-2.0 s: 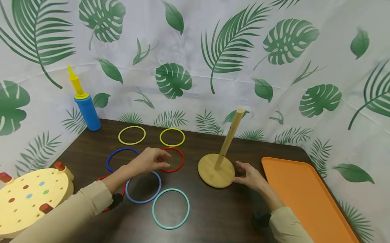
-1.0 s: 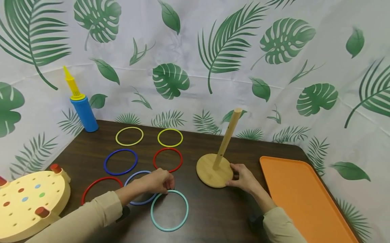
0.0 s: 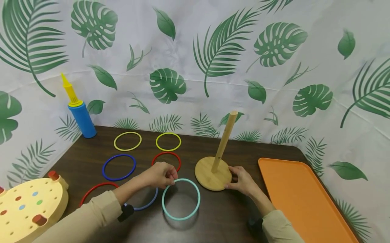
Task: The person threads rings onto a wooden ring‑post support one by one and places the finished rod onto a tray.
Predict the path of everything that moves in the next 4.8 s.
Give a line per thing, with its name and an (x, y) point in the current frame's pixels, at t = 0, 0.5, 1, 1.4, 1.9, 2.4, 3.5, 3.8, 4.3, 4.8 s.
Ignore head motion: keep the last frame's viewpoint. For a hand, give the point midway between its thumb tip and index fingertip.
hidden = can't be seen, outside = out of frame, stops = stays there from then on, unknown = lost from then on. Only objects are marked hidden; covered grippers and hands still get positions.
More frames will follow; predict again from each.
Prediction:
turquoise ring: (181, 199) (197, 167) (218, 136) (232, 126) (228, 142) (211, 163) (214, 171) stops
left hand: (176, 182) (186, 154) (202, 127) (215, 121) (213, 138) (199, 158) (203, 163) (204, 163) (205, 162) (200, 160)

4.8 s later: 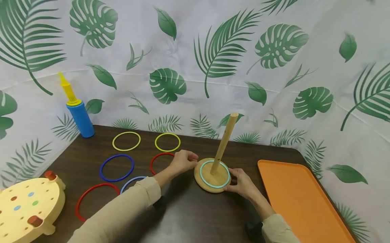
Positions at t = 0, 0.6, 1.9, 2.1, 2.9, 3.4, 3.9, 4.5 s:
light blue ring: (138, 194) (138, 194) (138, 194) (138, 194) (145, 195) (159, 188) (173, 176) (189, 163)
left hand: (199, 162) (164, 168) (144, 177) (143, 178) (145, 179) (156, 173) (167, 162) (179, 150)

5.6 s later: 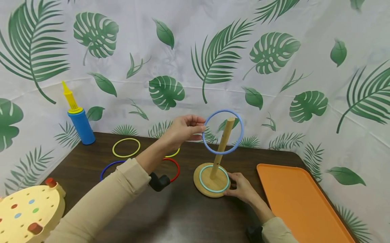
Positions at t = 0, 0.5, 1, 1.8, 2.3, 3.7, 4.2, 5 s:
light blue ring: (223, 132) (231, 133) (220, 158) (215, 171) (214, 177) stops
left hand: (207, 126) (216, 129) (207, 153) (203, 165) (203, 169) (205, 170) (199, 167) (143, 191)

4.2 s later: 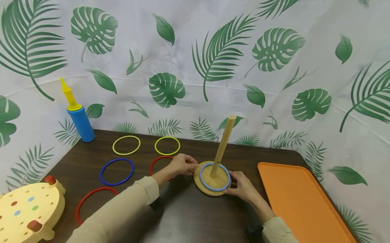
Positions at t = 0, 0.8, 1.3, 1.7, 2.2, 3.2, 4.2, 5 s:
red ring: (97, 208) (97, 208) (97, 208) (97, 208) (96, 209) (103, 216) (135, 209) (171, 177)
left hand: (199, 166) (143, 190) (127, 187) (123, 192) (122, 195) (120, 198) (137, 189) (163, 164)

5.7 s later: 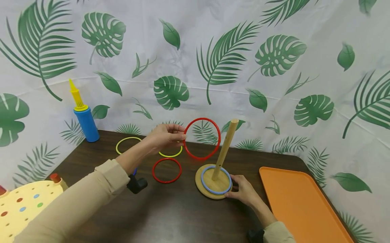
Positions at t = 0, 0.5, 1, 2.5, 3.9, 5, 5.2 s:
red ring: (202, 139) (227, 128) (229, 138) (217, 178) stops
left hand: (187, 134) (209, 127) (214, 138) (205, 172) (206, 172) (179, 159) (173, 157)

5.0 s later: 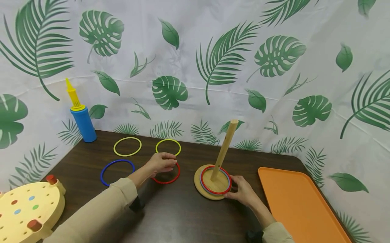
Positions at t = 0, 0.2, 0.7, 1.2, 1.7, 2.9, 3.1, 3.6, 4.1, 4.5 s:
red ring: (166, 171) (166, 171) (166, 171) (166, 171) (166, 171) (164, 173) (165, 173) (168, 170) (181, 156) (190, 146)
left hand: (178, 160) (172, 158) (160, 158) (156, 163) (156, 166) (155, 167) (156, 166) (159, 163) (170, 151) (177, 142)

